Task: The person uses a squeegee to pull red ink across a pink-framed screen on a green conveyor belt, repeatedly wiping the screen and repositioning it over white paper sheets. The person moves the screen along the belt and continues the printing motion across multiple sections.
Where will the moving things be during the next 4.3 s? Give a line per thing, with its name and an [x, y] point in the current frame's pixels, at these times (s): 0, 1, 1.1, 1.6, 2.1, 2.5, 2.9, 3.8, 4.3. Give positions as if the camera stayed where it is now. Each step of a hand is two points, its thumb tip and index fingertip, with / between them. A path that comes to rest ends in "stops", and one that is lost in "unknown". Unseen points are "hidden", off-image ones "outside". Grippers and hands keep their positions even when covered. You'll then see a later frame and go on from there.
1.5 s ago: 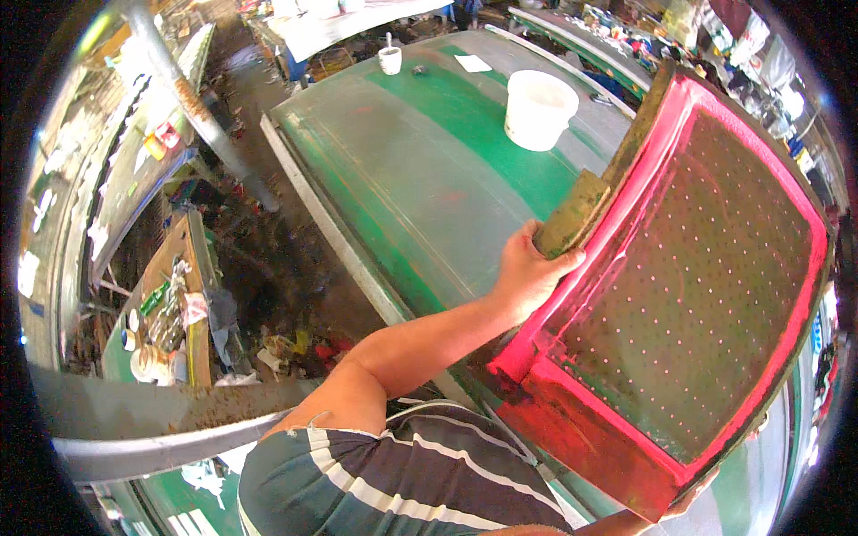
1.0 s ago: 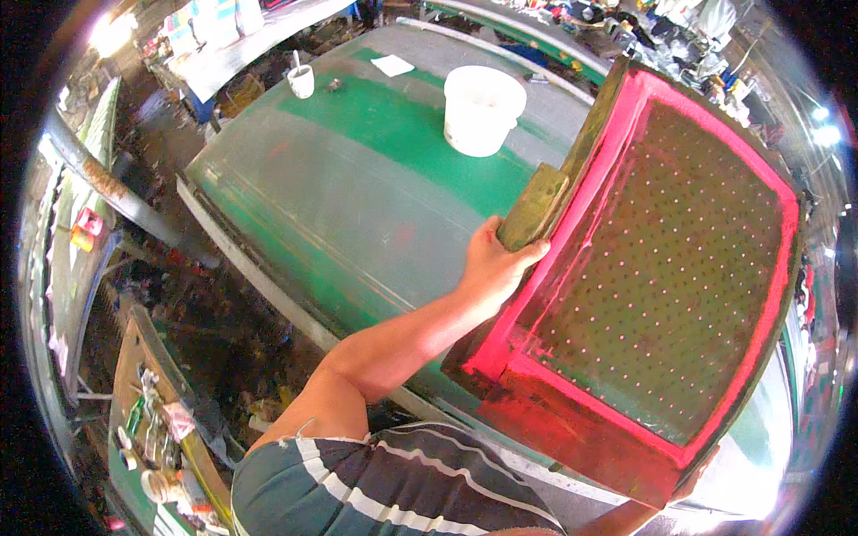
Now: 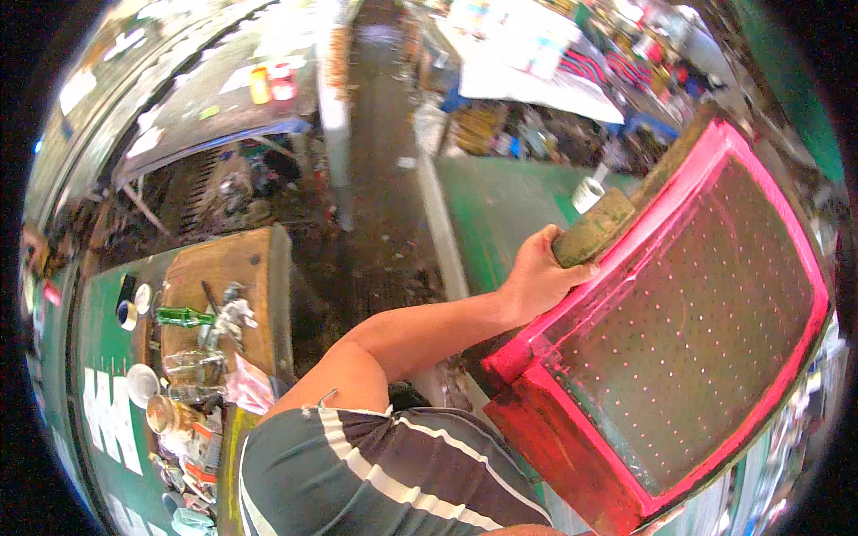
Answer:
pink-edged wooden printing screen: [686, 322] [203, 80] [204, 76] [154, 184] [138, 258] [98, 237] [77, 255] [87, 300] [100, 268]
left hand: [586, 261]/[574, 239] [162, 198]/[153, 205] [161, 200]/[153, 208] [146, 362]/[153, 369] [213, 401]/[222, 415] [117, 334]/[124, 352] [99, 323]/[104, 336] [127, 310]/[149, 332] [156, 193]/[169, 195]
right hand: [692, 486]/[718, 467] [375, 12]/outside [351, 16]/[342, 2] [233, 105]/[215, 110] [166, 162]/[154, 173] [128, 166]/[121, 177] [96, 191]/[93, 202] [80, 251]/[78, 264] [85, 269]/[86, 285]

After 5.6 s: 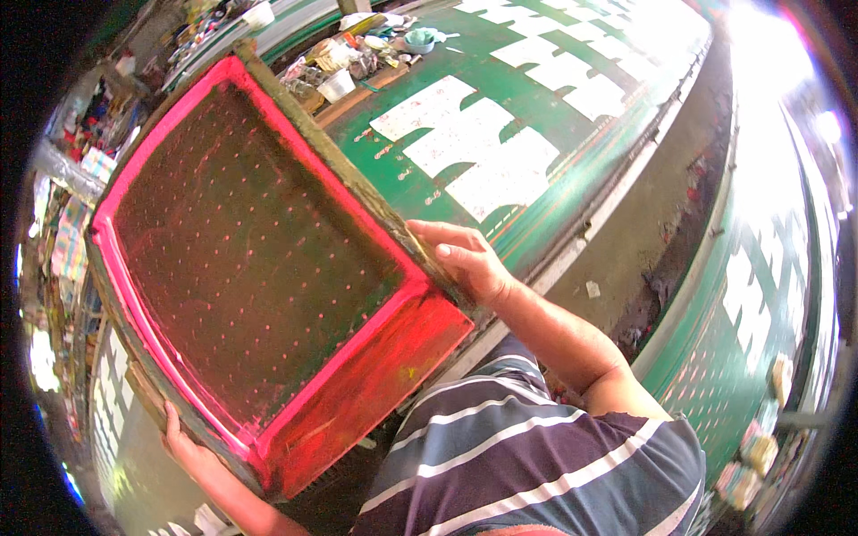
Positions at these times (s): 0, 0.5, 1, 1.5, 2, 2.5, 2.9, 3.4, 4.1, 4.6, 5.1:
pink-edged wooden printing screen: [248, 255] [422, 147] [469, 148] [479, 146] [475, 162] [477, 159] [482, 161] [475, 155] [468, 164] [466, 168] [478, 160]
red wooden squeegee: [375, 391] [375, 391] [375, 391] [375, 391] [565, 221] [561, 204] [571, 214] [510, 162] [411, 95] [447, 122] [547, 205]
left hand: [169, 395]/[172, 391] [326, 273]/[305, 279] [394, 240]/[372, 252] [403, 235]/[379, 249] [408, 235]/[395, 247] [412, 218]/[392, 229] [418, 216]/[396, 224] [412, 221]/[395, 230] [394, 254]/[404, 265] [386, 252]/[397, 261] [413, 218]/[392, 233]
right hand: [436, 252]/[412, 225] [555, 145]/[535, 140] [578, 140]/[561, 140] [579, 152]/[570, 141] [583, 233]/[565, 221] [562, 217]/[540, 214] [577, 228]/[553, 223] [514, 177]/[492, 173] [409, 100]/[392, 103] [448, 127]/[437, 132] [549, 210]/[533, 212]

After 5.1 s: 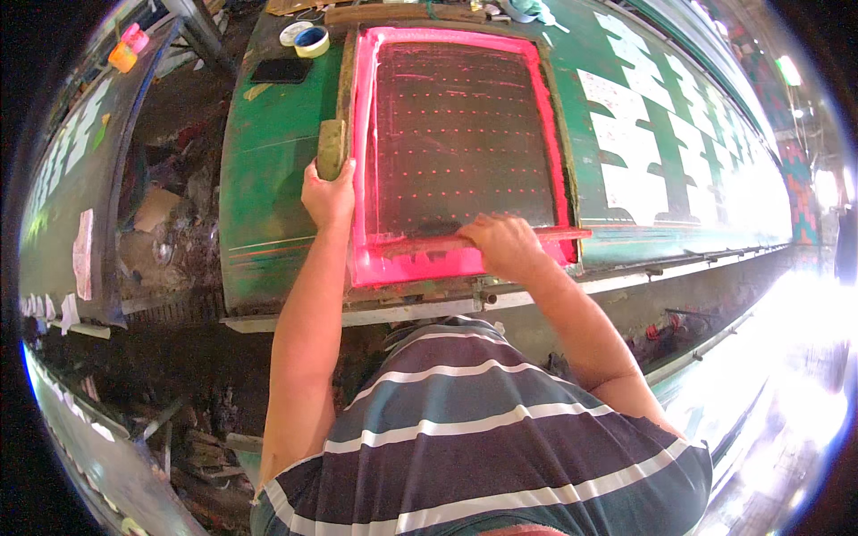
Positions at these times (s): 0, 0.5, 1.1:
red wooden squeegee: [483, 241] [481, 269] [466, 273]
left hand: [349, 158]/[325, 158] [338, 156]/[320, 160] [320, 161]/[307, 164]
right hand: [480, 248]/[465, 236] [473, 292]/[474, 259] [552, 225]/[564, 193]

